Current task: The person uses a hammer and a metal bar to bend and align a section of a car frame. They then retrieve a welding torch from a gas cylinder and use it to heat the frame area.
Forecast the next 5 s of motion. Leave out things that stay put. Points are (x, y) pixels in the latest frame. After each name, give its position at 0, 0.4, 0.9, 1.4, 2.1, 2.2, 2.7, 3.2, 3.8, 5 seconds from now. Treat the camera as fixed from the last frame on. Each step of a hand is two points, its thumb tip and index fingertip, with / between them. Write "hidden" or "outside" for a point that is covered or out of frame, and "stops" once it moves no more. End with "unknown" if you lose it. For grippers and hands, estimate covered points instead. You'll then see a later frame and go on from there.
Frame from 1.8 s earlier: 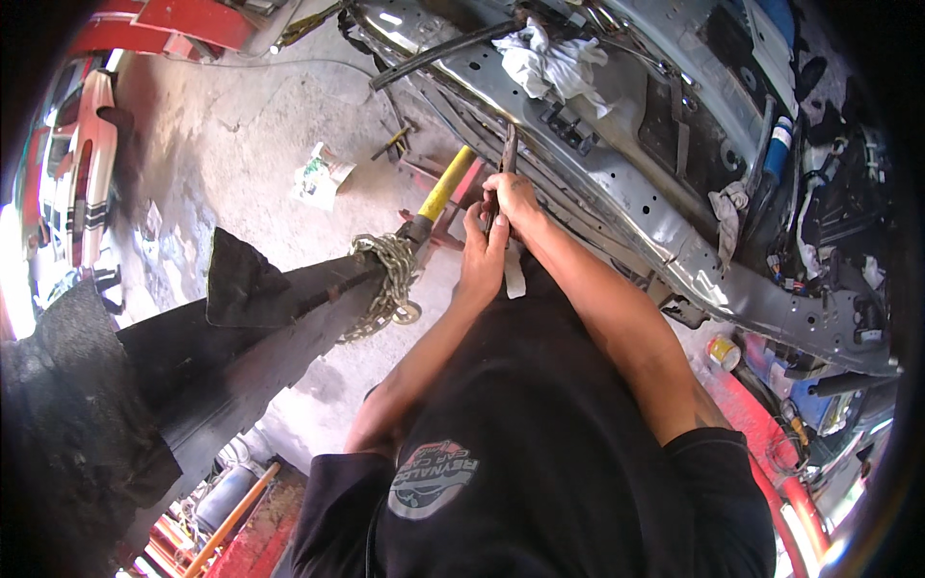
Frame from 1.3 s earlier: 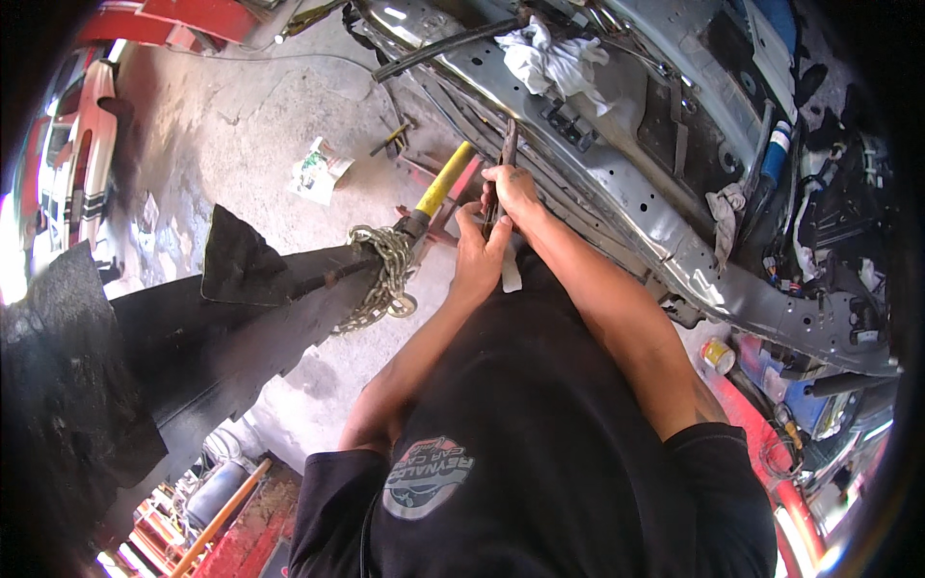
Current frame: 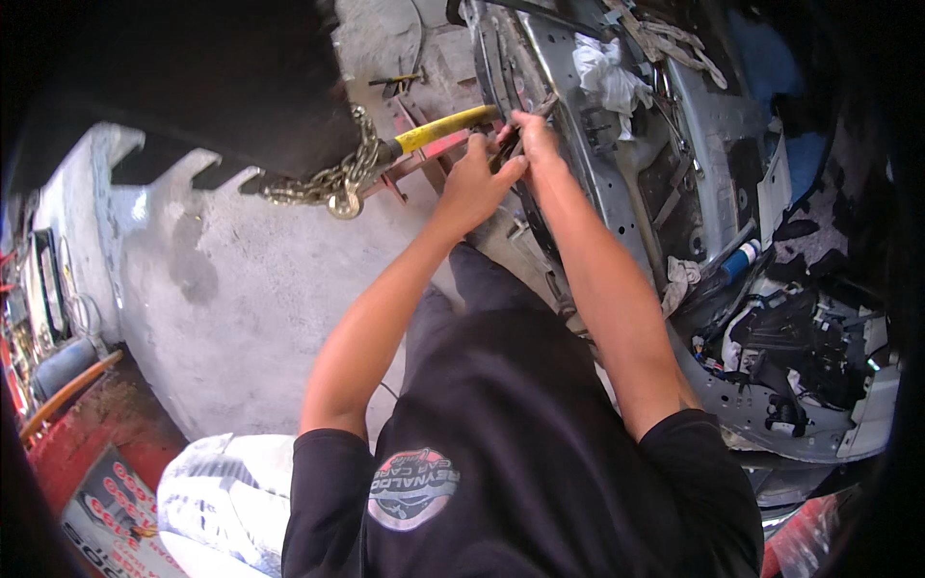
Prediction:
left hand: (518, 164)/(491, 151) (526, 159)/(499, 145) (523, 139)/(501, 136) (518, 142)/(499, 125) (510, 138)/(496, 129) (511, 140)/(497, 137) (519, 143)/(504, 137) (506, 146)/(503, 146) (555, 133)/(512, 138) (538, 76)/(539, 92)
right hand: (512, 112)/(504, 127) (537, 168)/(512, 174) (534, 153)/(507, 153) (511, 164)/(496, 150) (482, 159)/(479, 158) (475, 156)/(472, 158) (474, 168)/(470, 164) (511, 161)/(508, 140) (498, 143)/(497, 133) (493, 141)/(502, 131)

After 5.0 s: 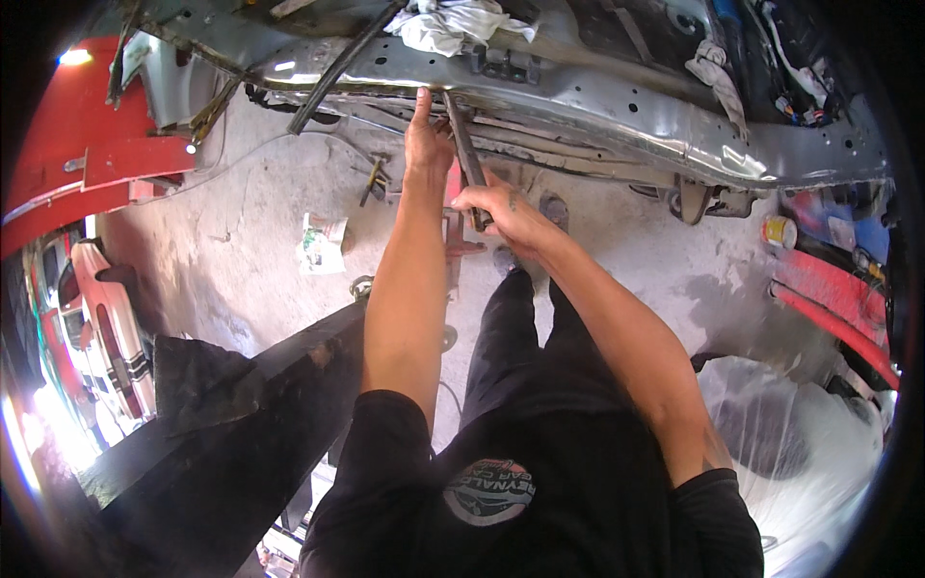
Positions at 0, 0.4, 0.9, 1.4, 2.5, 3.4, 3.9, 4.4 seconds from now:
left hand: (417, 93)/(439, 93) (420, 95)/(443, 100) (419, 97)/(449, 109) (420, 103)/(447, 111) (421, 106)/(432, 116) (427, 107)/(432, 114) (421, 103)/(423, 103) (407, 97)/(418, 104)
right hand: (457, 202)/(456, 171) (453, 205)/(460, 163) (453, 204)/(459, 170) (451, 205)/(465, 164) (450, 204)/(468, 176) (449, 203)/(449, 190) (450, 202)/(446, 191) (449, 199)/(454, 183)

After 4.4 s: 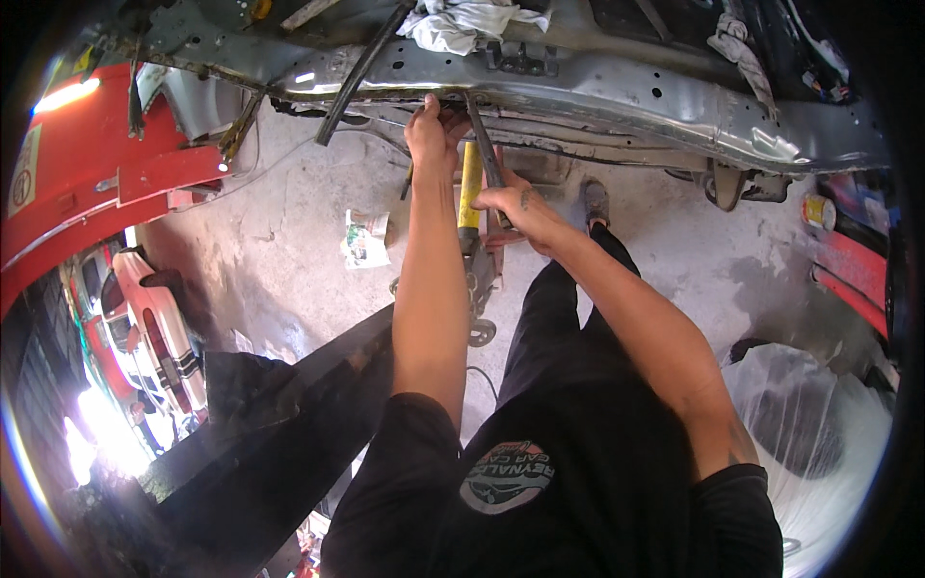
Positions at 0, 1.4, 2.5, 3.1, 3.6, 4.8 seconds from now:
metal locking pliers: (487, 153) (485, 154) (483, 153) (481, 146) (482, 142) (493, 127)
left hand: (429, 98)/(441, 103) (445, 104)/(454, 104) (477, 198)/(497, 193) (489, 201)/(488, 208) (492, 194)/(487, 202) (497, 189)/(483, 199)
right hand: (478, 198)/(484, 180) (471, 195)/(473, 189) (465, 175)/(472, 193) (465, 169)/(470, 178) (462, 154)/(473, 166) (473, 129)/(479, 124)

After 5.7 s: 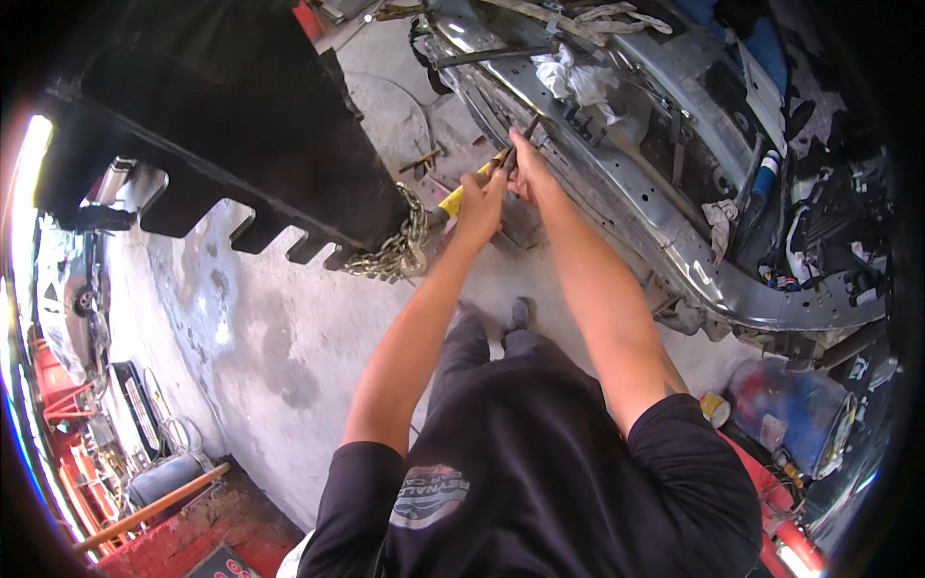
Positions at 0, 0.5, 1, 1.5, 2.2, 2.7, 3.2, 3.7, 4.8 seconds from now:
black and yellow screwdriver: hidden hidden hidden hidden hidden (430, 143) (430, 143) hidden (334, 373)
left hand: (500, 176)/(487, 183) (377, 298)/(413, 287) (288, 340)/(291, 334) (268, 284)/(273, 286) (280, 220)/(282, 222) (298, 197)/(300, 192) (300, 192)/(300, 191) (305, 203)/(305, 201) (324, 256)/(325, 251)
right hand: (509, 131)/(495, 151) (512, 304)/(514, 306) (382, 326)/(386, 317) (368, 259)/(372, 258) (399, 207)/(401, 205) (404, 179)/(407, 182) (444, 164)/(448, 163) (392, 178)/(402, 185) (340, 381)/(336, 380)

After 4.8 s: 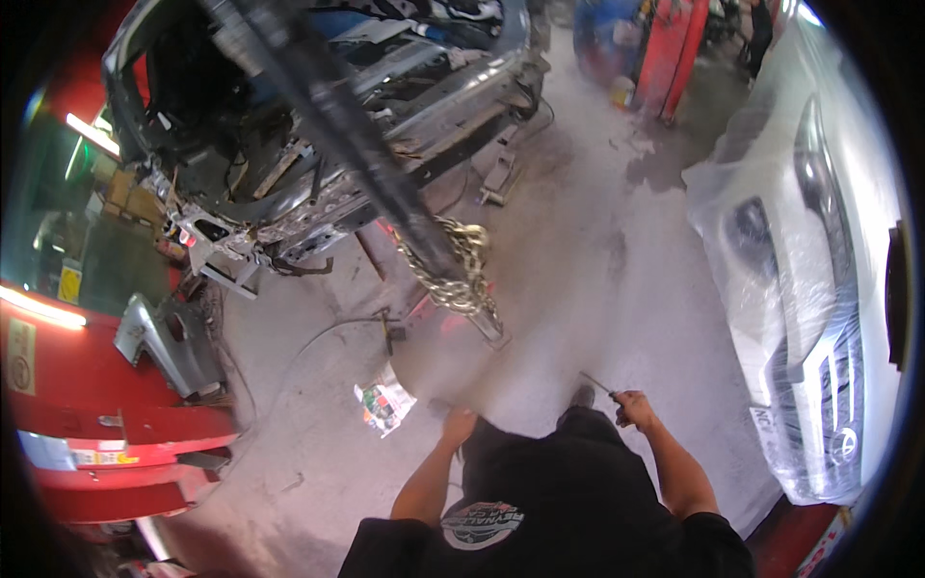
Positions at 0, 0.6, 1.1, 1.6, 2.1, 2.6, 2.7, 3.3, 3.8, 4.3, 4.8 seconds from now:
metal locking pliers: hidden hidden (420, 138) (399, 155) (404, 145) (400, 149) (399, 151) (396, 156) stops
black and yellow screwdriver: (607, 390) (625, 319) (589, 187) (454, 156) (412, 168) (409, 169) (406, 177) (429, 178) (415, 179) stops
left hand: (474, 417)/(470, 419) (555, 304)/(549, 304) (447, 160)/(426, 165) (401, 159)/(400, 176) (405, 164)/(403, 171) (398, 178)/(398, 183) stops
right hand: (616, 393)/(615, 404) (623, 332)/(624, 336) (576, 207)/(580, 213) (457, 167)/(452, 177) (409, 166)/(402, 175) (406, 165)/(407, 179) (403, 169)/(405, 186) (437, 178)/(431, 178) (421, 179)/(412, 183) (428, 172)/(422, 177) (421, 176)/(415, 182)

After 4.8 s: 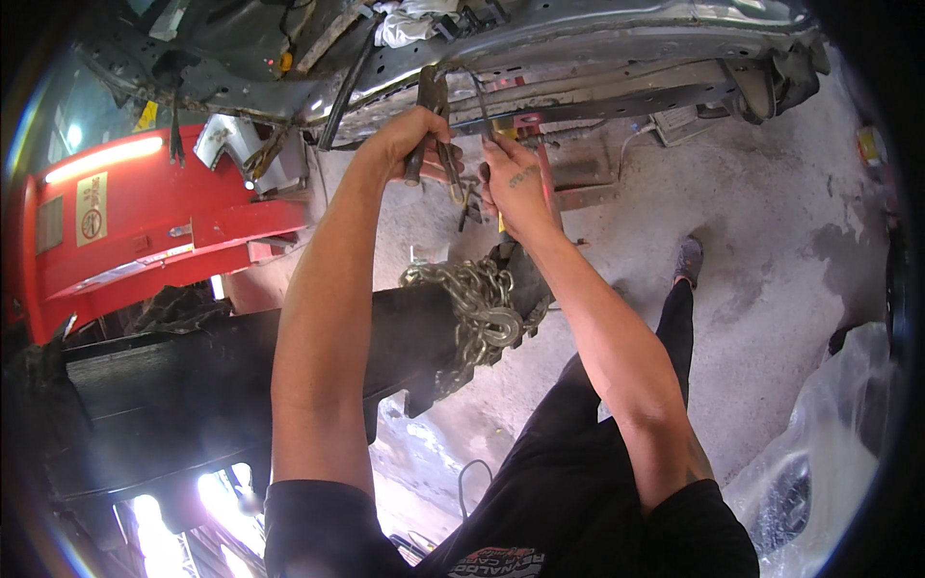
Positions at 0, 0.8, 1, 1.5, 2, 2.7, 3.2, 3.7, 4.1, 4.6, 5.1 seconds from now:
black and yellow screwdriver: (488, 129) (478, 131) (472, 131) (465, 131) (477, 126) (501, 119) (504, 115) (512, 115) (521, 104) (524, 104) (530, 100)
right hand: (487, 147)/(479, 147) (476, 154)/(474, 144) (466, 152)/(463, 141) (452, 153)/(451, 141) (469, 151)/(469, 141) (502, 144)/(499, 140) (510, 133)/(510, 147) (513, 129)/(519, 144) (524, 116)/(531, 134) (524, 110)/(539, 136) (530, 108)/(547, 133)

